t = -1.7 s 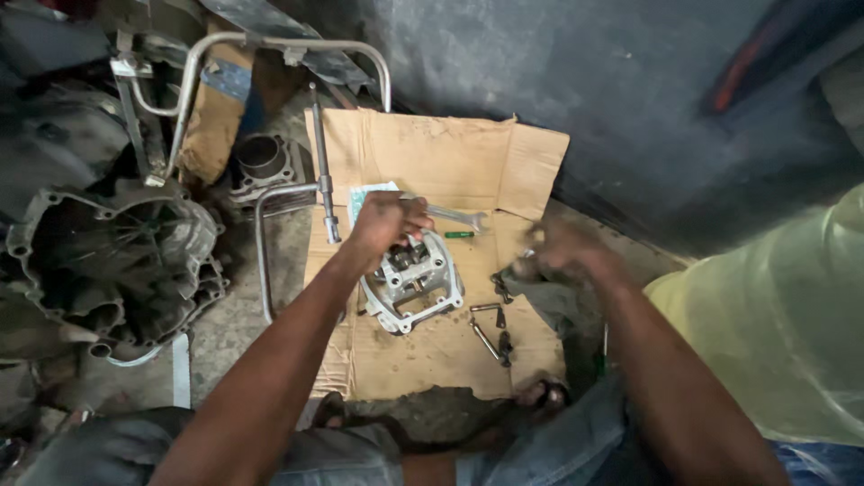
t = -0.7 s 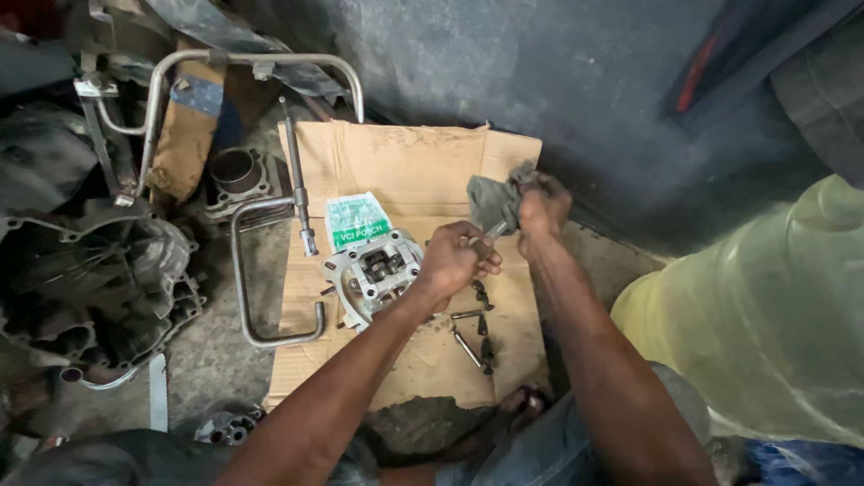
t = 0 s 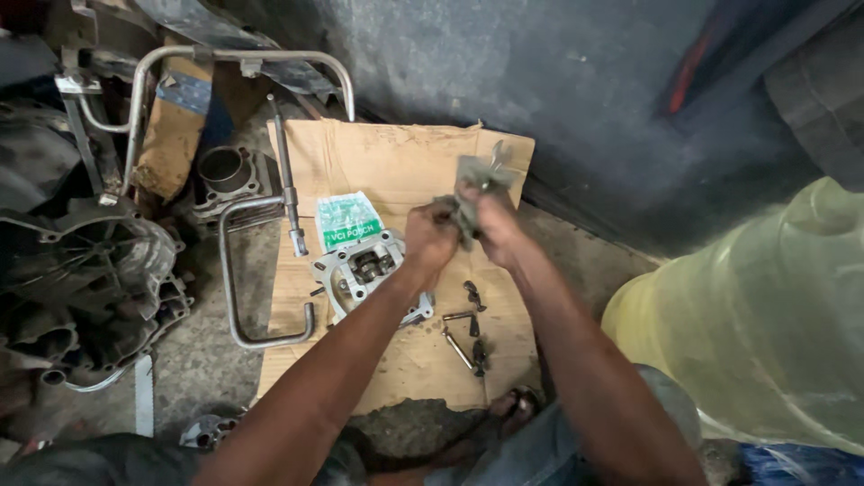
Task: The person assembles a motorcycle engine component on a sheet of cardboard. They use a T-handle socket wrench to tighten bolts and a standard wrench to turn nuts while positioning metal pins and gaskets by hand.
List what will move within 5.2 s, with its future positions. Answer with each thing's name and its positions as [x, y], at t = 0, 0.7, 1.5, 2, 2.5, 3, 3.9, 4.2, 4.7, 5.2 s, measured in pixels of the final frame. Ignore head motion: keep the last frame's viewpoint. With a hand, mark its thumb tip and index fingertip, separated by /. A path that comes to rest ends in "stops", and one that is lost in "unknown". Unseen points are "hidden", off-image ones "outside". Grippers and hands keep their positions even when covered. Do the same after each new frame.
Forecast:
silver open-end wrench: [467, 205] [437, 196] [429, 213] [487, 210] [424, 278] [481, 209] [449, 230] [454, 225] [439, 276] [476, 247]
grey-green rag: [479, 186] [451, 204] [549, 284] stops
aluminium cylinder head: [374, 279] [374, 279] [374, 279] [374, 291] [375, 291] [376, 292] [378, 293] [376, 292] [380, 293] [359, 293]
green and white plastic pouch: [348, 221] [348, 221] [348, 221] [348, 221] [348, 221] [348, 221] [348, 221] [348, 221] [348, 221] [304, 223]
left hand: [458, 227]/[470, 218] [413, 163]/[426, 171] [419, 206]/[413, 202] [393, 298]/[363, 241] [392, 296]/[363, 238] [391, 299]/[363, 249] [394, 299]/[363, 241] [394, 299]/[365, 244] [373, 325]/[389, 224] [332, 307]/[362, 241]
right hand: [469, 183]/[463, 183] [452, 213]/[455, 188] [441, 235]/[431, 227] [485, 233]/[483, 232] [430, 287]/[432, 291] [479, 227]/[474, 231] [453, 249]/[456, 254] [454, 243]/[458, 245] [446, 296]/[444, 291] [475, 257]/[484, 260]

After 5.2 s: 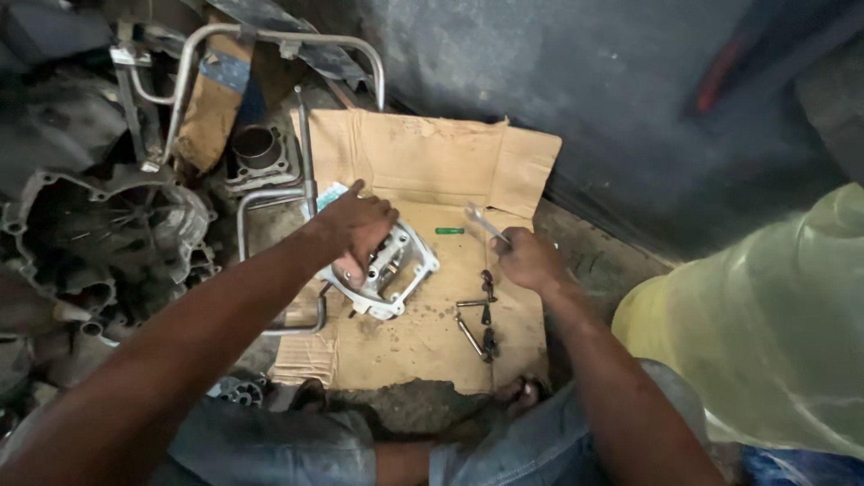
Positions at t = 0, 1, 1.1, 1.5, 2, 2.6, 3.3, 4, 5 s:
silver open-end wrench: [494, 232] [515, 175] [444, 267] [451, 247] [483, 173] [445, 248] [508, 248] stops
green and white plastic pouch: [331, 203] [319, 227] [319, 227] [319, 227] [319, 227] [319, 227] [370, 198] [434, 209] [454, 235]
left hand: [355, 282]/[385, 221] [396, 282]/[372, 226] [393, 281]/[372, 227] [391, 281]/[373, 237] [390, 282]/[370, 239] [388, 283]/[368, 239] [359, 263]/[420, 242] [366, 283]/[410, 226] [396, 291]/[403, 207]
right hand: [493, 241]/[501, 246] [484, 215]/[477, 214] [453, 245]/[451, 247] [452, 244]/[455, 251] [479, 204]/[476, 205] [447, 258]/[453, 254] [503, 266]/[512, 254] [491, 294]/[490, 280] [473, 322]/[483, 308]

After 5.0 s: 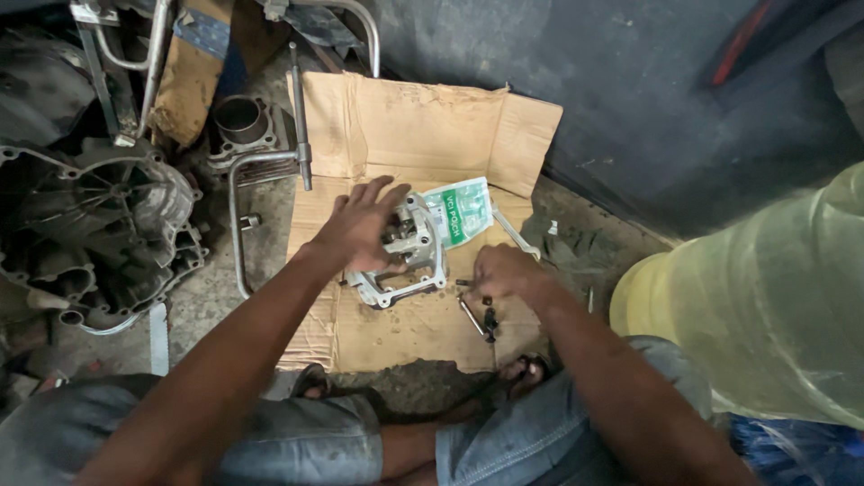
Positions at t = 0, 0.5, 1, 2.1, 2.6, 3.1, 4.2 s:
steel rocker shaft pin: [471, 317] [461, 230] [404, 169] [442, 200] [451, 215] [439, 221] [437, 218]
dark metal rocker arm: hidden hidden [402, 202] [404, 200] [385, 222] [396, 228] [396, 224]
left hand: [398, 270]/[405, 182] [330, 207]/[340, 188] [414, 220]/[398, 195] [397, 217]/[396, 203] [379, 224]/[380, 204] [387, 237]/[396, 229] [393, 231]/[392, 228]
right hand: [473, 301]/[483, 287] [465, 211]/[477, 236] [418, 176]/[397, 193] [427, 211]/[424, 200] [442, 225]/[437, 214] [436, 229]/[425, 217] [427, 227]/[421, 215]

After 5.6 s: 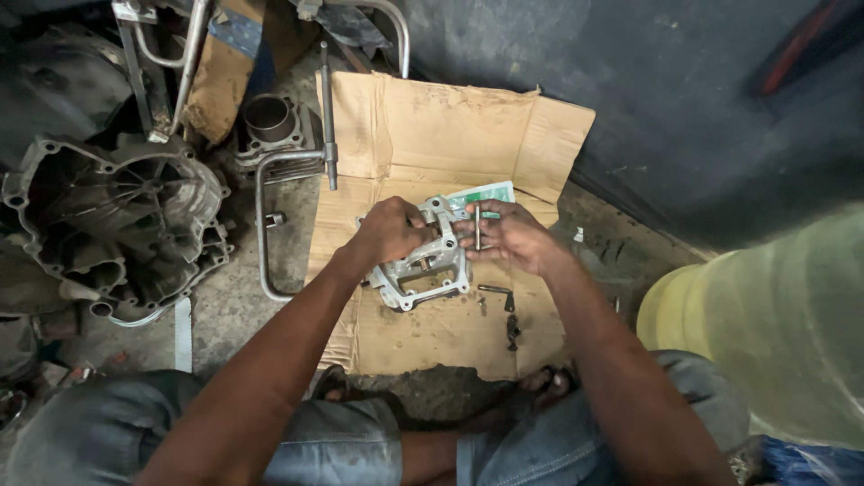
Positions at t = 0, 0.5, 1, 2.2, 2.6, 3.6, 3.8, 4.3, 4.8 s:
aluminium cylinder head: [416, 255] [416, 255] [415, 255] [407, 256] [402, 260] stops
steel rocker shaft pin: [478, 227] [479, 226] [483, 229] [464, 265] [442, 244] stops
left hand: [431, 237]/[418, 232] [430, 238]/[420, 232] [433, 239]/[419, 233] [426, 236]/[415, 238] [414, 230]/[397, 241] [415, 237]/[394, 240] stops
right hand: [478, 221]/[467, 209] [476, 218]/[469, 207] [482, 210]/[475, 211] [444, 276]/[448, 271] [448, 247]/[447, 241] [444, 253]/[441, 245] [445, 254]/[440, 243] [451, 247]/[456, 257] [445, 239]/[451, 254]

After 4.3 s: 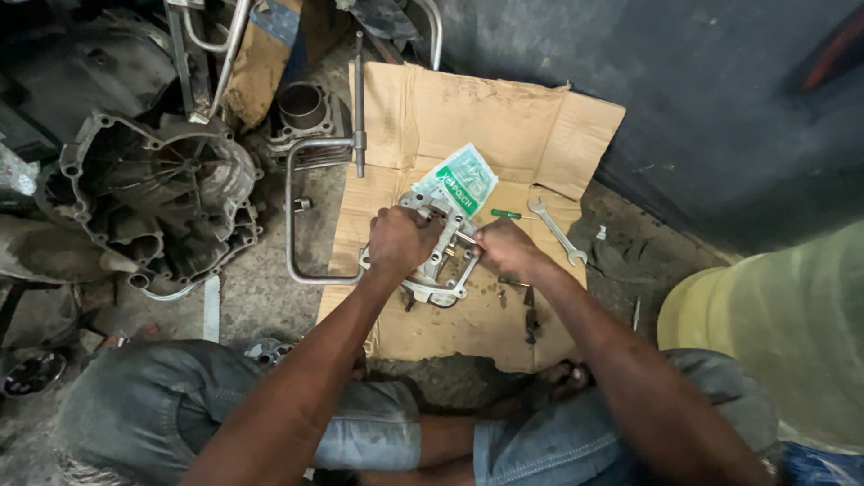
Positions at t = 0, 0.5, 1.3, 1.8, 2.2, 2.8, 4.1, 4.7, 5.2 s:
steel rocker shaft pin: [466, 238] [462, 234] [456, 229] [460, 233] [466, 234] [459, 230] [470, 221] [465, 219] [459, 222]
left hand: [443, 226]/[418, 227] [441, 225]/[418, 226] [435, 223]/[422, 230] [426, 226]/[422, 226] [439, 234]/[425, 231] [436, 233]/[424, 228] [442, 201]/[446, 202] stops
right hand: [475, 236]/[480, 247] [470, 228]/[475, 243] [464, 231]/[465, 247] [474, 231]/[471, 249] [466, 252]/[470, 248] [464, 225]/[469, 236] [466, 253]/[474, 240] [460, 242]/[463, 239] [461, 234]/[465, 233]

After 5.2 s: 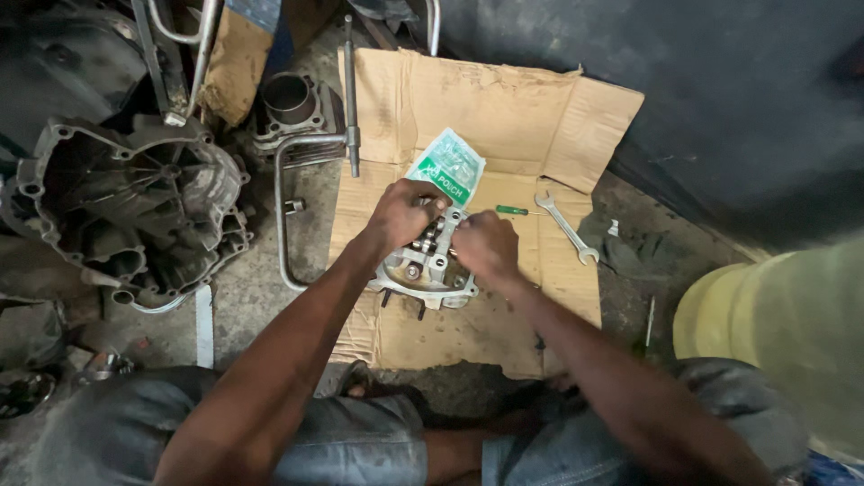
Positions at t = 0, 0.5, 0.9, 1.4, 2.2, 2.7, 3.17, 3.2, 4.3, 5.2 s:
silver open-end wrench: [566, 228] [566, 228] [578, 227] [554, 218] [510, 245] [524, 233] [514, 236] [528, 227] [480, 263] [560, 172]
dark metal rocker arm: [433, 225] [431, 222] [420, 221] [414, 221] stops
small green screwdriver: [514, 211] [514, 211] [514, 211] [514, 211] [514, 211] [514, 211] [514, 211] [514, 211] [514, 211] [517, 177]
left hand: [443, 203]/[445, 198] [438, 198]/[442, 194] [420, 193]/[422, 189] [408, 191]/[407, 187] [410, 193]/[408, 191] stops
right hand: [460, 232]/[464, 230] [502, 206]/[503, 214] [557, 240]/[580, 216] [549, 228]/[557, 225] [502, 242]/[492, 246] [508, 236]/[496, 240] [503, 241]/[493, 240] [510, 237]/[499, 236] [480, 245]/[473, 259] [512, 185]/[524, 180]

